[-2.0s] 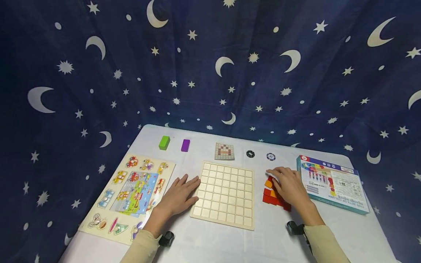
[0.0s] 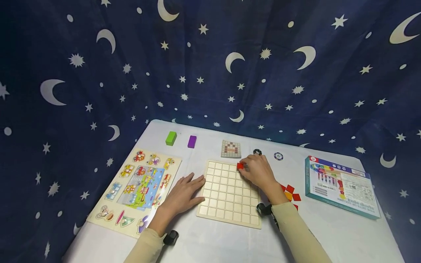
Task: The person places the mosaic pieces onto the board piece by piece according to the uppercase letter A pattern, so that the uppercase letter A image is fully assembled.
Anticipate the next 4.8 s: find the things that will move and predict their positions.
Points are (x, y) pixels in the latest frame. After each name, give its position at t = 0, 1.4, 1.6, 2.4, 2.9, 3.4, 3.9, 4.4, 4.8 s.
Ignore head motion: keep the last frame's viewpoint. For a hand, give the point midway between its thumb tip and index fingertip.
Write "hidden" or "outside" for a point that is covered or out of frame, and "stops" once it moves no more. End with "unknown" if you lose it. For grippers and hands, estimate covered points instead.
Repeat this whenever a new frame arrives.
red square mosaic tile: (297, 197) (297, 197) (297, 197) (296, 197) (296, 196) (297, 198) (295, 197) (273, 184) (252, 177)
right hand: (242, 168) (234, 169) (237, 171) (289, 191) (299, 198) (299, 202) (297, 200) (275, 186) (254, 179)

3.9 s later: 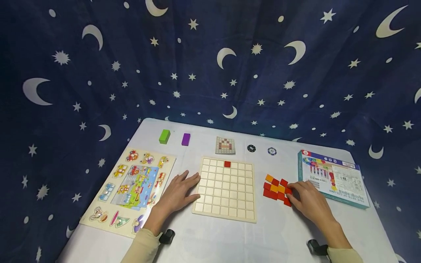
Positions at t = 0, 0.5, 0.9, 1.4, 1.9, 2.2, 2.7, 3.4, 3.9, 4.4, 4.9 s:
red square mosaic tile: (289, 191) (267, 179) (247, 173) (235, 171) stops
right hand: (291, 194) (269, 181) (248, 174) (236, 172) (235, 173) (235, 173) (250, 172) (287, 182) (286, 185) (287, 186) (283, 181)

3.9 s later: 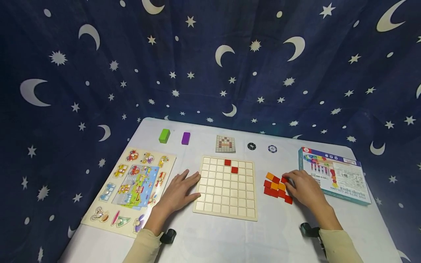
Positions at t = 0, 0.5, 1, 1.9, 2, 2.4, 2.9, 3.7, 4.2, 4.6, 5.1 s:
red square mosaic tile: (285, 179) (286, 180) (281, 176) (243, 176) stops
right hand: (287, 182) (288, 183) (283, 178) (245, 177) (244, 178) (243, 178) (247, 178) (285, 192) (290, 203) stops

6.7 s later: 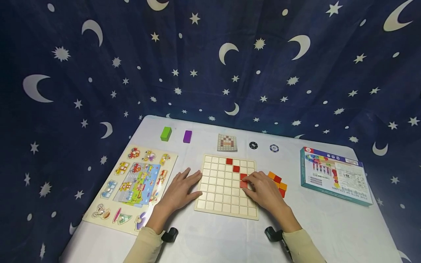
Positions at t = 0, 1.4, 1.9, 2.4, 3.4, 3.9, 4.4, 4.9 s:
red square mosaic tile: hidden (281, 193) (282, 197) (281, 197) (256, 191) (244, 193) stops
right hand: (245, 186) (281, 194) (285, 199) (284, 199) (258, 193) (245, 195) stops

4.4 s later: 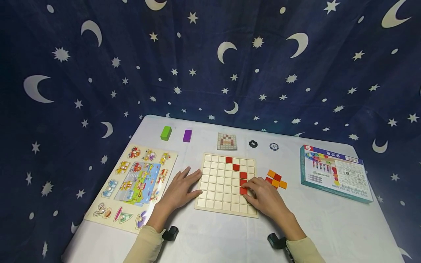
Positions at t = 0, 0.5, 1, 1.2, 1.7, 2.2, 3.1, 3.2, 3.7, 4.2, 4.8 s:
red square mosaic tile: (278, 178) (278, 178) (278, 177) (278, 177) (278, 176) (278, 176) (279, 176) (278, 174) (252, 167) (224, 164) (221, 165)
right hand: (245, 193) (246, 192) (265, 184) (274, 180) (280, 178) (281, 178) (281, 179) (280, 177) (254, 169) (226, 165) (223, 167)

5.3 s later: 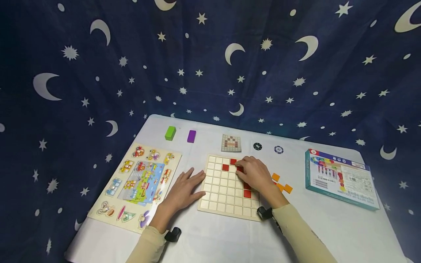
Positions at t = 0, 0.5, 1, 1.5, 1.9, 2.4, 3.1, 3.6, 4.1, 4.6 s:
red square mosaic tile: (273, 184) (273, 183) (273, 183) (272, 183) (272, 182) (266, 178) (226, 172) (217, 173) stops
right hand: (238, 170) (258, 174) (274, 183) (275, 185) (275, 184) (268, 180) (227, 173) (218, 174) (219, 174) (234, 175)

